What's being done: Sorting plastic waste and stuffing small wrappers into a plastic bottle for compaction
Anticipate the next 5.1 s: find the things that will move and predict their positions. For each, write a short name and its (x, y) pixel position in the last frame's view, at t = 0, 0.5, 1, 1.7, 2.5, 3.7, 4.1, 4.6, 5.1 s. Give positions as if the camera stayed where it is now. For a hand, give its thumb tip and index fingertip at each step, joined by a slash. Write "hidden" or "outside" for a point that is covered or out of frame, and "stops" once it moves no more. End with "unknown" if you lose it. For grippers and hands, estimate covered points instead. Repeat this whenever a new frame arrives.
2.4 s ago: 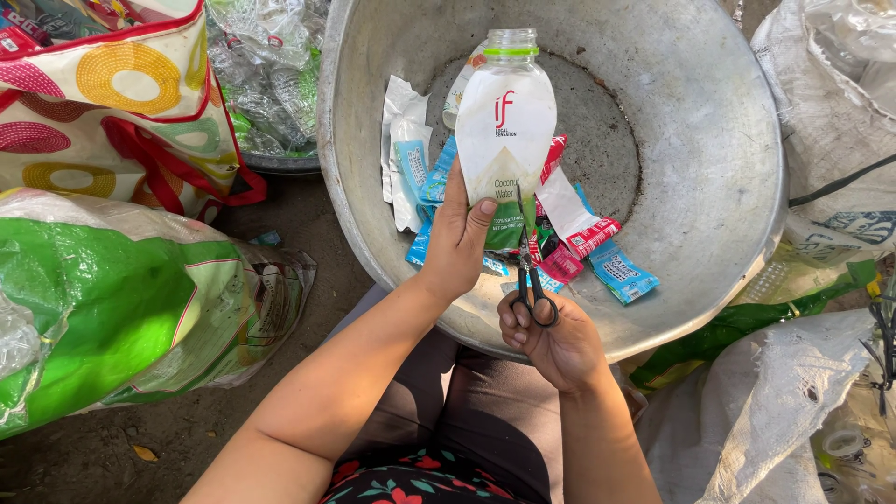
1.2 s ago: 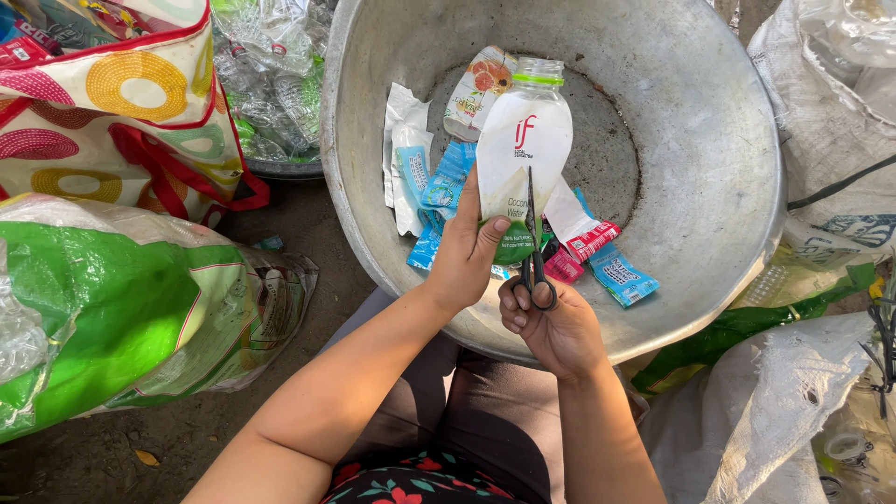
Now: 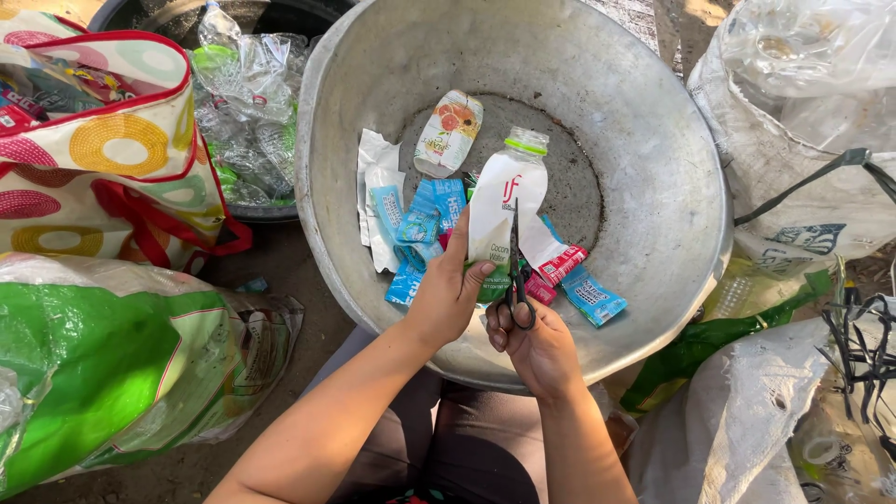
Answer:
clear plastic bottle with green neck ring: (507, 213) (511, 217) (518, 221) (518, 226) (516, 242) (527, 232) (530, 234) stops
white and green coconut water label: (504, 224) (509, 228) (514, 232) (513, 237) (511, 251) (521, 241) stops
black-handled scissors: (515, 273) (523, 270) (529, 269) (532, 269) (532, 280) (546, 274) stops
left hand: (490, 260)/(470, 201) (492, 263)/(474, 204) (494, 267)/(480, 209) (491, 268)/(482, 212) (489, 285)/(480, 230) (505, 294)/(497, 249) (502, 294)/(500, 262) (499, 289)/(498, 262) (504, 292)/(496, 269)
right hand: (523, 305)/(510, 321) (534, 302)/(518, 321) (538, 300)/(522, 318) (539, 297)/(525, 315) (540, 314)/(531, 327) (549, 305)/(531, 322) (552, 305)/(533, 321) (554, 303)/(532, 322) (562, 303)/(536, 317)

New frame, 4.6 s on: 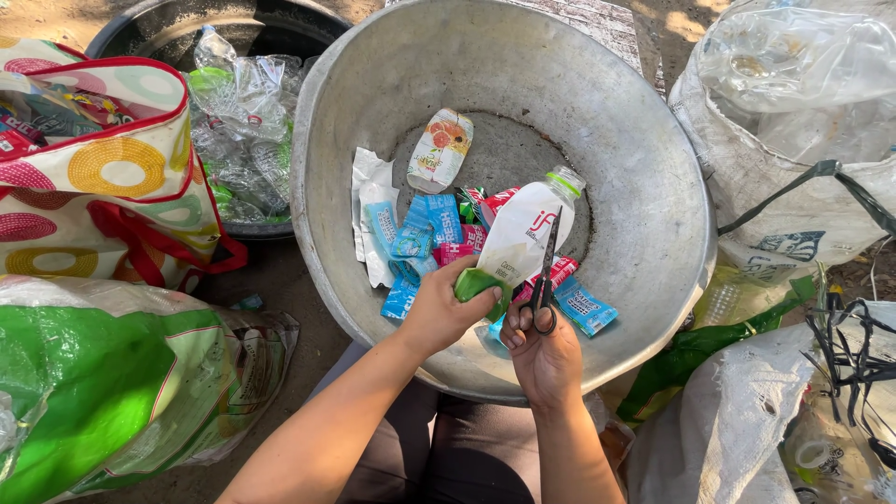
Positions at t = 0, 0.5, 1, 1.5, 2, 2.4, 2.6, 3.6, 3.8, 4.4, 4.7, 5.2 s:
clear plastic bottle with green neck ring: (526, 239) (529, 242) (532, 243) (533, 244) (532, 242) (530, 242) (533, 244) (533, 247) (531, 247) (532, 251) (524, 239) (463, 201)
white and green coconut water label: (519, 248) (522, 249) (525, 250) (526, 253) (525, 251) (523, 251) (525, 251) (526, 254) (526, 254) (529, 256) (521, 246) (463, 210)
black-handled scissors: (545, 277) (549, 277) (553, 277) (559, 276) (559, 277) (565, 277) (563, 277) (564, 281) (560, 281) (591, 277) (594, 272) (533, 281)
left hand: (497, 292)/(495, 265) (501, 294)/(493, 272) (504, 295)/(496, 271) (505, 297)/(500, 272) (497, 290)/(496, 265) (493, 288)/(492, 260) (494, 292)/(496, 264) (500, 297)/(502, 270) (501, 298)/(502, 270) (495, 297)/(497, 268) (488, 285)/(490, 260) (462, 251)/(450, 234)
right hand: (550, 305)/(529, 324) (558, 304)/(533, 319) (566, 304)/(538, 319) (580, 305)/(543, 321) (573, 312)/(545, 328) (588, 314)/(551, 330) (582, 314)/(551, 332) (580, 316)/(548, 330) (576, 316)/(549, 332) (602, 312)/(570, 323) (605, 308)/(569, 320) (533, 317)/(560, 301)

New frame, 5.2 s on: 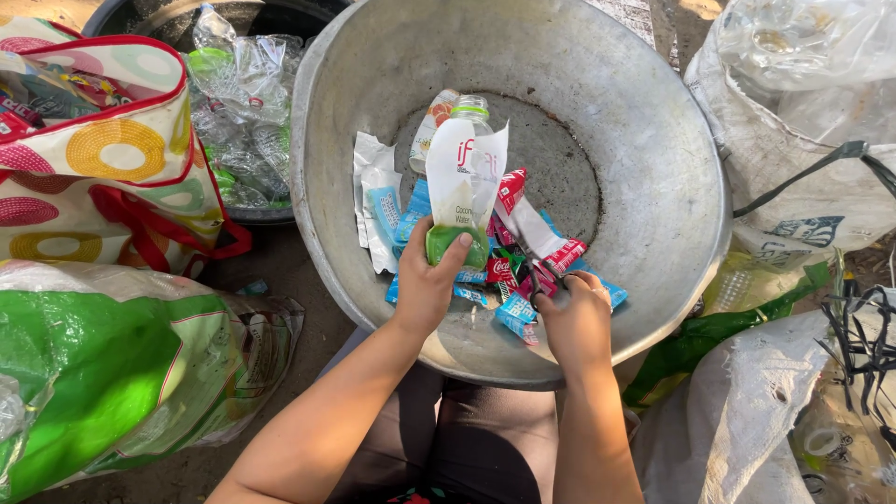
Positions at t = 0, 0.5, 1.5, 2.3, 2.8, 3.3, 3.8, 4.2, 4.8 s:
clear plastic bottle with green neck ring: (462, 182) (480, 187) (516, 216) (509, 224) (506, 228) (499, 218) (497, 218) (466, 206) (439, 208)
white and green coconut water label: (462, 192) (480, 195) (515, 221) (502, 228) (500, 229) (512, 218) (508, 226) (519, 217) (497, 226)
left hand: (461, 235)/(449, 217) (471, 243)/(460, 219) (495, 269)/(483, 237) (463, 253)/(469, 237) (463, 253)/(469, 216) (485, 261)/(491, 220) (499, 270)/(476, 224) (448, 236)/(437, 206) (436, 237)/(439, 192)
right hand: (535, 301)/(562, 284) (539, 300)/(544, 299) (521, 245)/(574, 211) (534, 251)/(527, 239) (520, 276)/(531, 234) (513, 262)/(539, 222) (497, 261)/(529, 230) (534, 248)/(556, 220) (497, 254)/(508, 230)

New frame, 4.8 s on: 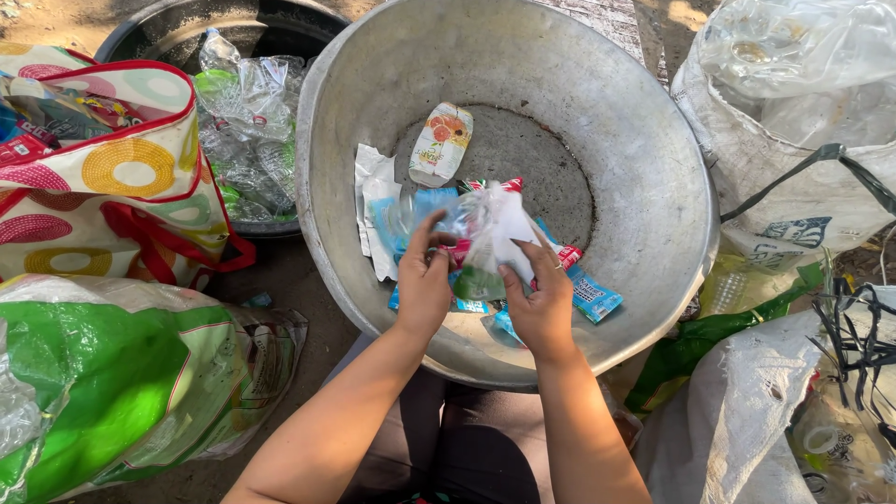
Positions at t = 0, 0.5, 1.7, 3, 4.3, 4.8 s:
clear plastic bottle with green neck ring: (445, 224) (463, 229) (481, 196) (517, 195) (534, 198) (514, 186)
white and green coconut water label: (501, 241) (553, 249) (578, 242) (593, 250) stops
left hand: (443, 252)/(445, 209) (455, 247)/(452, 222) (446, 199)/(440, 170) (513, 242)/(500, 230) (529, 263)/(508, 254) (514, 242)/(498, 240)
right hand: (502, 267)/(512, 244) (552, 263)/(581, 231) (544, 261)/(563, 232) (523, 265)/(532, 233) (537, 249)/(534, 237) (516, 256)/(526, 228)

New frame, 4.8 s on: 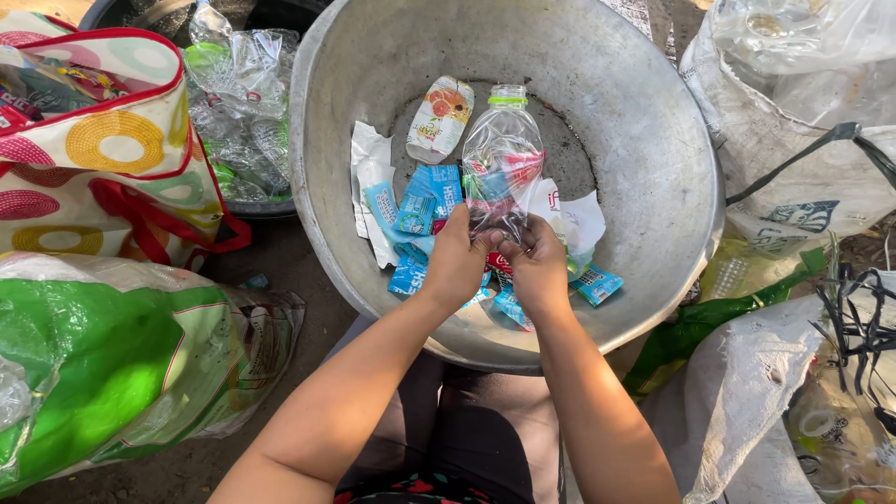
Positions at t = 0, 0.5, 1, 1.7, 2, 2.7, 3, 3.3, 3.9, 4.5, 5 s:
clear plastic bottle with green neck ring: (503, 168) (527, 169) (519, 165) (522, 199) (525, 208) (522, 234) (517, 235) (524, 245) (509, 249) (505, 237) (488, 218)
left hand: (502, 225)/(486, 223) (503, 234)/(499, 215) (496, 224)/(493, 216) (500, 241)/(505, 219) (501, 248)/(506, 234) (500, 259)/(504, 246) (498, 255)/(498, 252) (502, 260)/(505, 259) (506, 279)/(501, 263) (492, 268)/(493, 259) (475, 246)/(474, 248)
right hand: (505, 240)/(515, 212) (514, 234)/(529, 223) (513, 225)/(522, 226) (510, 236)/(519, 232) (515, 242)/(521, 241) (521, 245)/(528, 248) (532, 229)/(533, 237) (531, 236)/(536, 242) (520, 241)/(543, 224) (506, 254)/(512, 258) (488, 255)/(490, 256)

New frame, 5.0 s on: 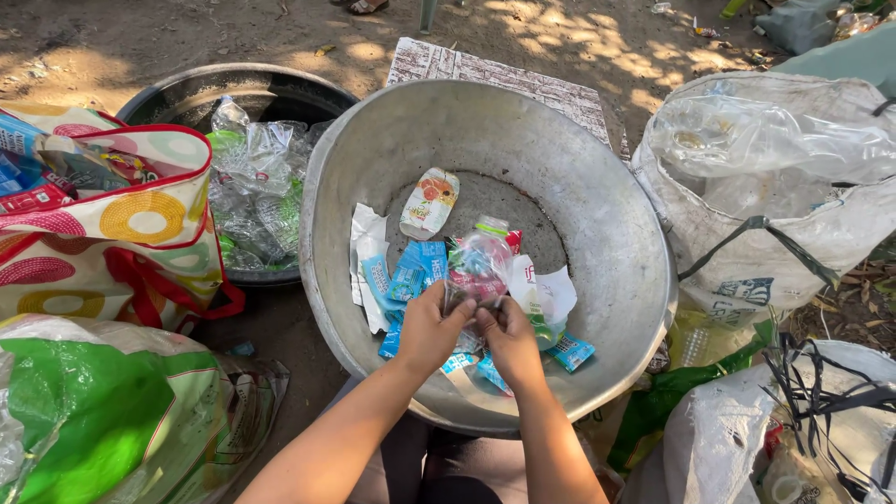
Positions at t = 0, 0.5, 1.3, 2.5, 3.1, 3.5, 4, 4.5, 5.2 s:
clear plastic bottle with green neck ring: (479, 274) (477, 271) (474, 272) (474, 272) (490, 266) (470, 314) (228, 93) hidden hidden
left hand: (467, 300)/(466, 302) (463, 293)/(460, 300) (465, 296)/(438, 279) (462, 292)/(453, 295) (488, 306)/(474, 280) (448, 393)/(444, 338) (262, 194)/(196, 179) outside/(553, 491) (550, 400)/(549, 356)
right hand: (479, 308)/(480, 309) (469, 315)/(476, 319) (469, 315)/(476, 319) (470, 316)/(475, 322) (490, 305)/(492, 312) (476, 396)/(479, 350) (357, 176)/(367, 153) (582, 467)/(576, 424) (564, 402)/(578, 375)

